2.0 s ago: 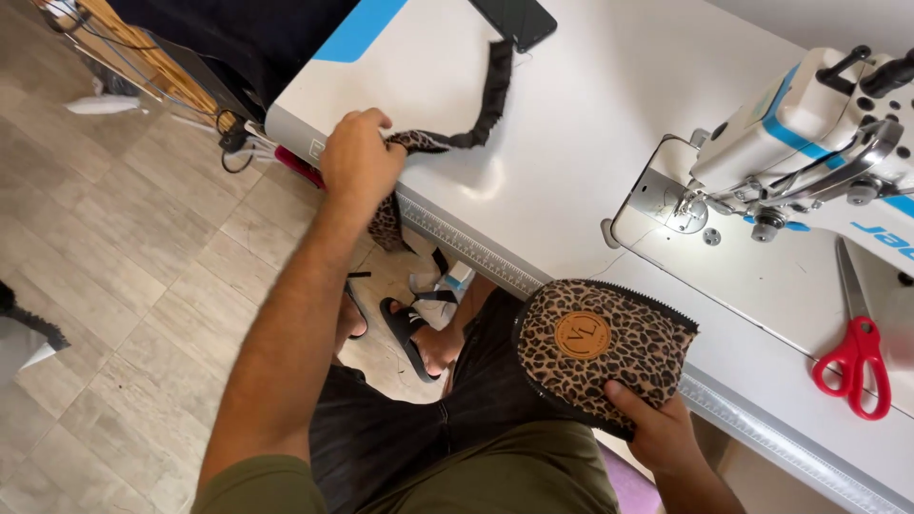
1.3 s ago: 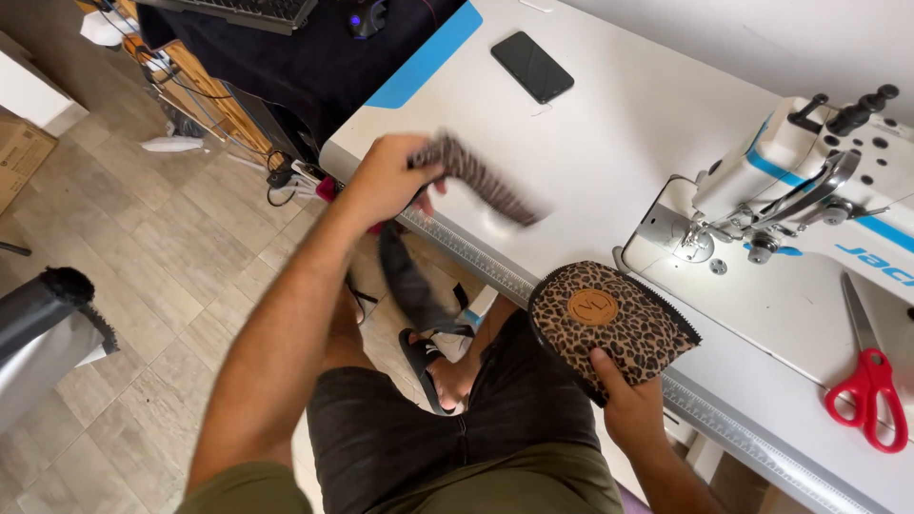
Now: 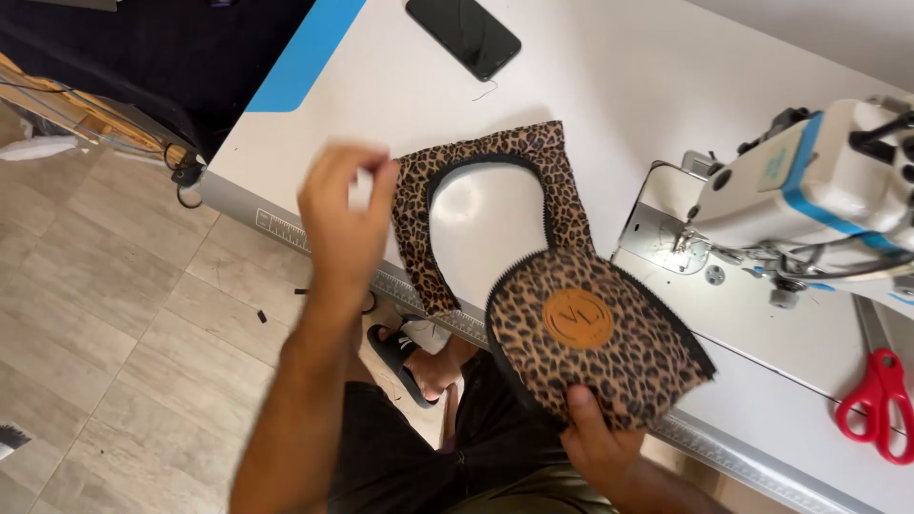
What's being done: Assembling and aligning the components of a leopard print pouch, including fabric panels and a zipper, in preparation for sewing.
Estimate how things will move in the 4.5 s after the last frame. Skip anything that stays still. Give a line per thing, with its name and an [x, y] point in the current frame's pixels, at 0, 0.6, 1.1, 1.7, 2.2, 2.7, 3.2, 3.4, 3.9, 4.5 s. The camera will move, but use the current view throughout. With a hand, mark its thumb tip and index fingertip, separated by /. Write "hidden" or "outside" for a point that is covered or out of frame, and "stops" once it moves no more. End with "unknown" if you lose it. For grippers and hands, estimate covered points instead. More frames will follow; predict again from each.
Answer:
rounded leopard print panel with logo patch: [596, 340] [513, 232] [493, 233] [475, 252] stops
left hand: [393, 162]/[393, 162] [441, 269]/[434, 227] [416, 270]/[414, 230] [450, 319]/[422, 245] [471, 330]/[429, 250] [419, 286]/[435, 251] [427, 287]/[441, 260] [420, 286]/[433, 256] [464, 321]/[396, 274] [432, 304]/[409, 272]
right hand: [573, 391]/[634, 344] [477, 258]/[468, 289] [572, 295]/[566, 262] [558, 311]/[563, 254] [549, 312]/[557, 270] [550, 314]/[538, 267] [552, 310]/[545, 255] [546, 306]/[537, 251] [547, 305]/[551, 254] [545, 303]/[550, 259]

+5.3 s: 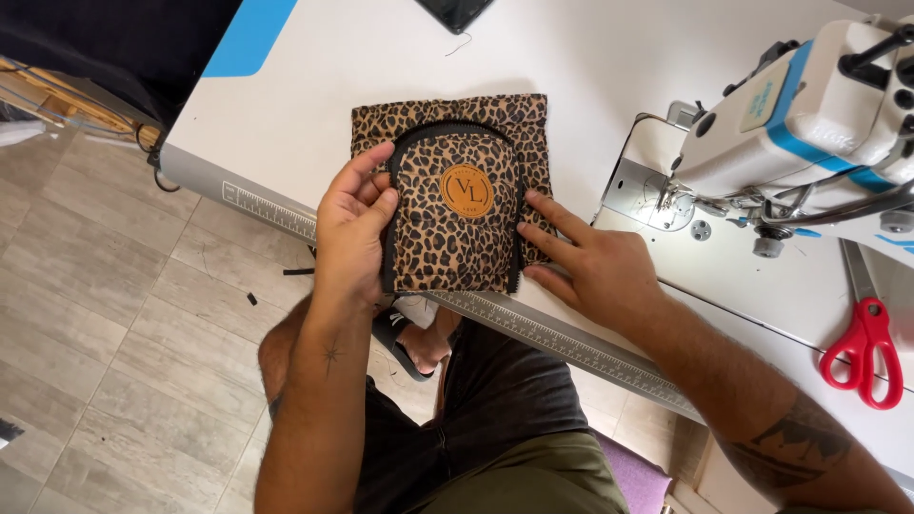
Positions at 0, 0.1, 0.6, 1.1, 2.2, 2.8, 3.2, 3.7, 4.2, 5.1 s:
rounded leopard print panel with logo patch: [454, 210] [459, 209] [413, 253] [488, 369] [509, 393] [477, 346] [464, 212] [456, 199] [453, 208] [453, 195]
left hand: [394, 195]/[389, 149] [395, 202]/[390, 148] [353, 269]/[324, 202] [415, 348]/[425, 322] [432, 308]/[463, 322] [397, 324]/[400, 309] [395, 191]/[385, 182] [382, 187]/[389, 171] [387, 200]/[389, 191] [410, 288]/[394, 240]
right hand: [526, 270]/[516, 225] [527, 270]/[519, 224] [536, 263]/[535, 220] [550, 292]/[528, 289] [562, 290]/[548, 298] [576, 322]/[577, 295] [547, 212]/[550, 196] [543, 205]/[538, 185] [538, 205]/[529, 187] [537, 222]/[530, 187]

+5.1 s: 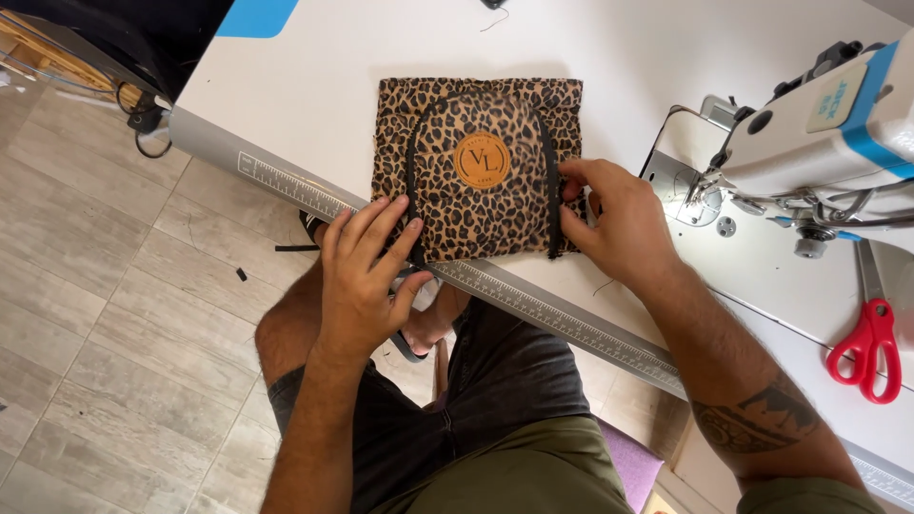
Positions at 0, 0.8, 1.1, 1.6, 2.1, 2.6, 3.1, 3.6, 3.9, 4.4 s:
rounded leopard print panel with logo patch: [483, 177] [481, 174] [482, 174] [480, 173] [481, 173] [477, 176] [482, 201] [479, 206] [466, 202] [490, 230]
U-shaped leopard print panel with zipper edge: [480, 86] [480, 86] [480, 86] [480, 86] [480, 86] [472, 88] [453, 109] [448, 115] [416, 121] [390, 231]
left hand: [437, 270]/[422, 221] [425, 251]/[396, 210] [426, 252]/[420, 222] [428, 254]/[406, 222] [425, 255]/[418, 229] [396, 252]/[343, 217] [426, 295]/[368, 245] [433, 292]/[365, 240] [445, 295]/[378, 266] [493, 313]/[466, 293]
right hand: [563, 208]/[558, 172] [559, 209]/[550, 188] [559, 208]/[550, 185] [559, 205]/[549, 187] [559, 203]/[550, 185] [547, 212]/[547, 190] [546, 218]/[540, 191] [543, 219]/[538, 192] [541, 194]/[540, 169] [534, 360]/[529, 341]

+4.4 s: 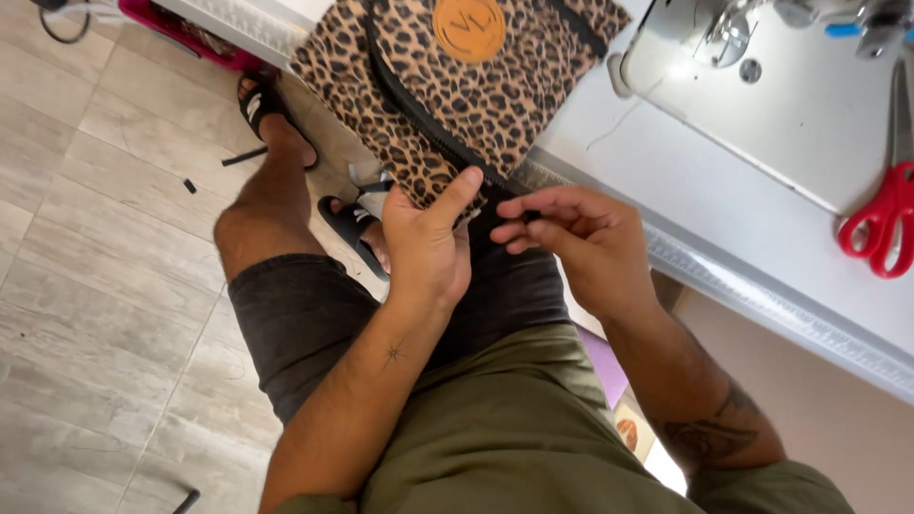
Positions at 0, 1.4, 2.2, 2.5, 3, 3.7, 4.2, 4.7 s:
rounded leopard print panel with logo patch: [478, 60] [474, 52] [475, 53] [475, 51] [474, 52] [475, 52] [471, 49] [458, 62]
U-shaped leopard print panel with zipper edge: [351, 79] [339, 69] [336, 56] [335, 58] [332, 59] [335, 61] [328, 66] [340, 115]
small black zipper slider: [530, 217] [510, 221] [508, 197] [505, 201] [505, 199] [501, 207] [530, 217] [653, 32]
left hand: [479, 171]/[446, 151] [478, 168]/[439, 145] [490, 170]/[439, 151] [490, 168]/[439, 152] [485, 173]/[436, 156] [488, 175]/[440, 157] [478, 167]/[431, 155] [447, 174]/[404, 161]
right hand: [527, 225]/[522, 202] [512, 225]/[513, 206] [507, 200]/[518, 189] [507, 207]/[519, 194] [506, 207]/[519, 195] [500, 214]/[515, 206] [528, 219]/[539, 196] [658, 32]/[646, 24]

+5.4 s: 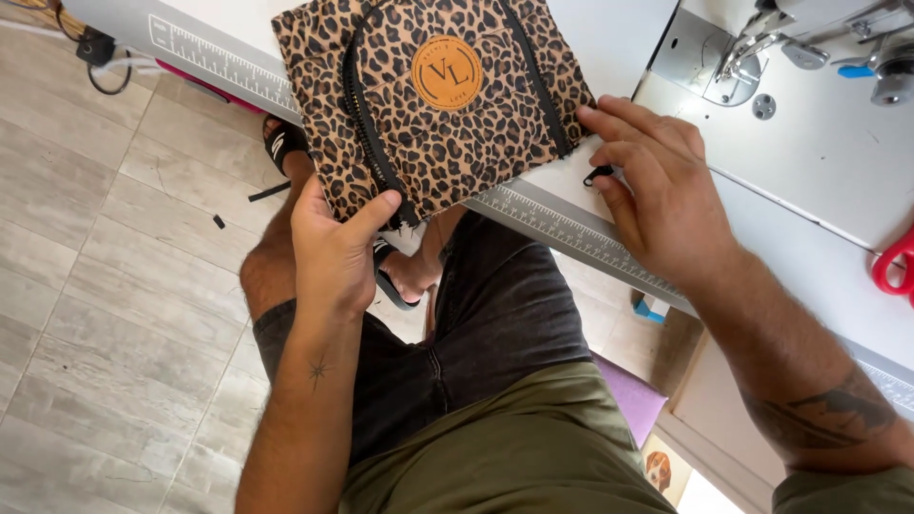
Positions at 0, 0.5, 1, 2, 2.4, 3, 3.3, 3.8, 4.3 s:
rounded leopard print panel with logo patch: [451, 94] [451, 96] [463, 126] [476, 137] [483, 129] [511, 108] [506, 112] [503, 107] [503, 103]
U-shaped leopard print panel with zipper edge: [317, 57] [314, 58] [427, 7] [442, 11] outside outside stops
left hand: [392, 194]/[363, 160] [400, 198]/[366, 164] [397, 213]/[365, 177] [416, 215]/[381, 178] [413, 205]/[381, 178] [404, 178]/[377, 170] [403, 179]/[375, 159] [410, 175]/[373, 152] [419, 173]/[382, 152]
right hand: [592, 169]/[597, 167] [593, 169]/[596, 164] [599, 175]/[590, 167] [548, 20]/outside outside outside outside outside outside

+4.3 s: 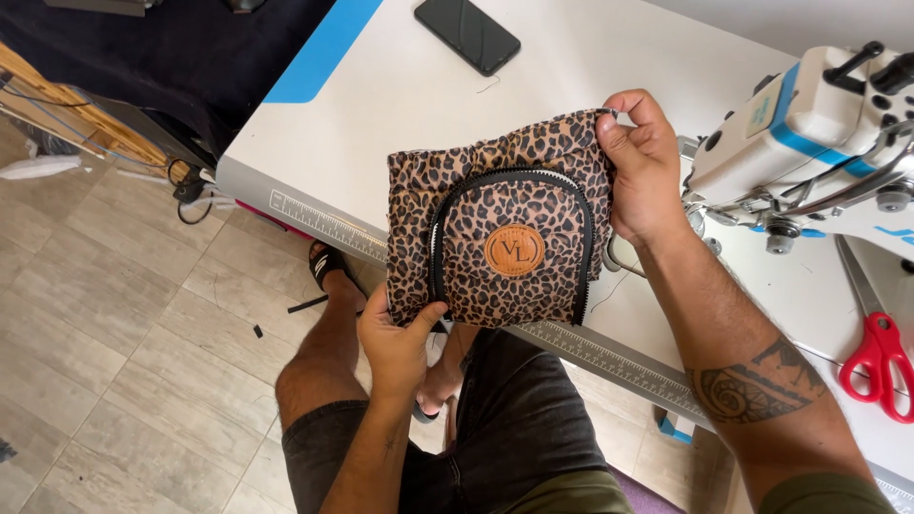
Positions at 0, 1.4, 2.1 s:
U-shaped leopard print panel with zipper edge: [497, 153] [465, 165] [417, 218]
left hand: [450, 299]/[423, 283] [452, 301]/[423, 288] [508, 329]/[475, 313]
right hand: [602, 115]/[605, 112] [525, 180]/[515, 177] [538, 366]/[541, 344]

